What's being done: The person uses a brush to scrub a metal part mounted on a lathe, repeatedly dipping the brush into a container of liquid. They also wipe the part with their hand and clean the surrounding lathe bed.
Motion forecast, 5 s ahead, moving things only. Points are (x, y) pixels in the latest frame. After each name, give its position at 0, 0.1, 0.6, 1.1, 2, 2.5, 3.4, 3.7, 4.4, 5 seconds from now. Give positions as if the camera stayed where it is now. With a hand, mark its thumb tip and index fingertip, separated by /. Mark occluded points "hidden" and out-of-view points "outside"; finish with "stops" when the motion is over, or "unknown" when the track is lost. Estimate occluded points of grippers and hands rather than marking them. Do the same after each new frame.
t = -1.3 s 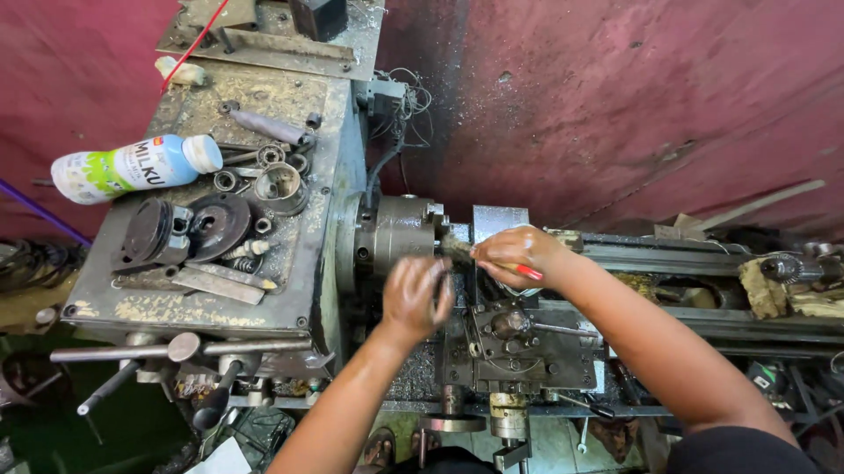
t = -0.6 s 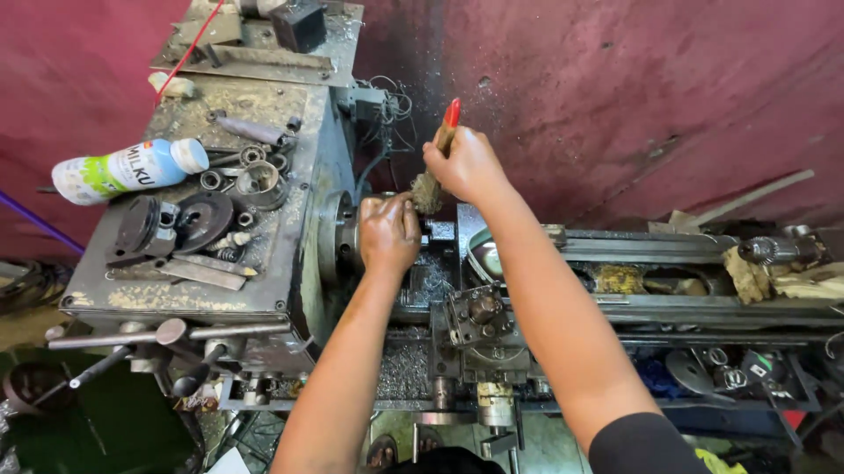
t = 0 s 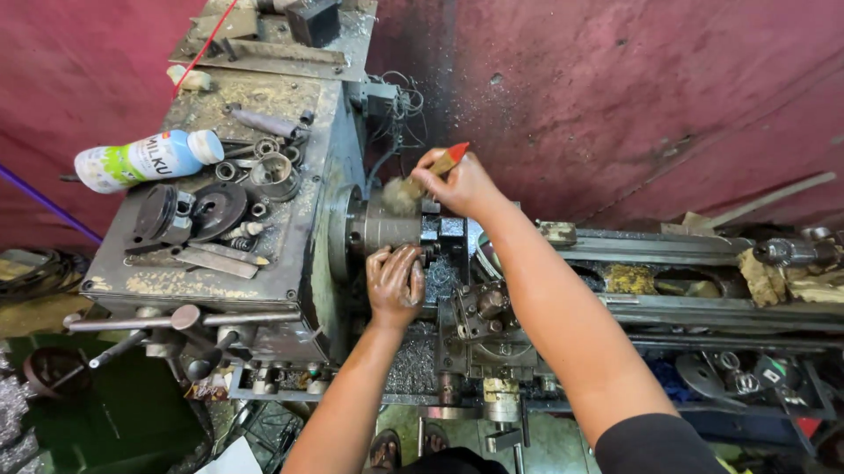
red-tipped wooden paintbrush: (427, 175) (433, 167) (418, 172) (419, 167) (426, 170) (445, 181) (447, 196) (462, 178) (472, 159) (451, 182)
left hand: (416, 264)/(420, 252) (415, 265)/(420, 253) (414, 267)/(420, 253) (421, 259)/(424, 252) (474, 265)/(467, 262) (466, 275)/(473, 268) (419, 163)/(424, 190) (409, 154)/(418, 191) (421, 167)/(421, 182) (420, 250)/(421, 225)
right hand: (416, 172)/(415, 172) (423, 166)/(423, 166) (408, 175)/(406, 170) (410, 170)/(409, 164) (420, 176)/(416, 167) (435, 180)/(439, 184) (433, 205)/(449, 204) (447, 179)/(447, 179) (465, 148)/(468, 154) (444, 175)/(449, 182)

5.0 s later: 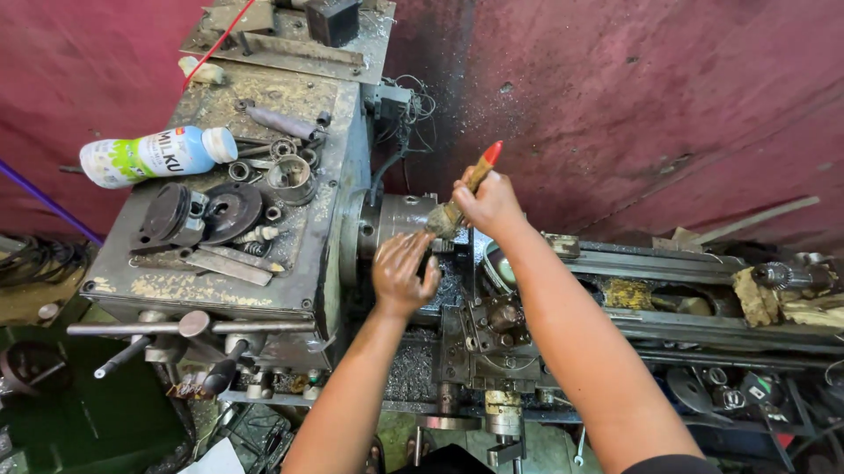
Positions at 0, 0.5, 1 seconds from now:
left hand: (431, 260)/(433, 235) (432, 275)/(432, 256) (430, 276)/(432, 256)
right hand: (458, 186)/(462, 192) (451, 181)/(454, 188) (438, 190)/(445, 195)

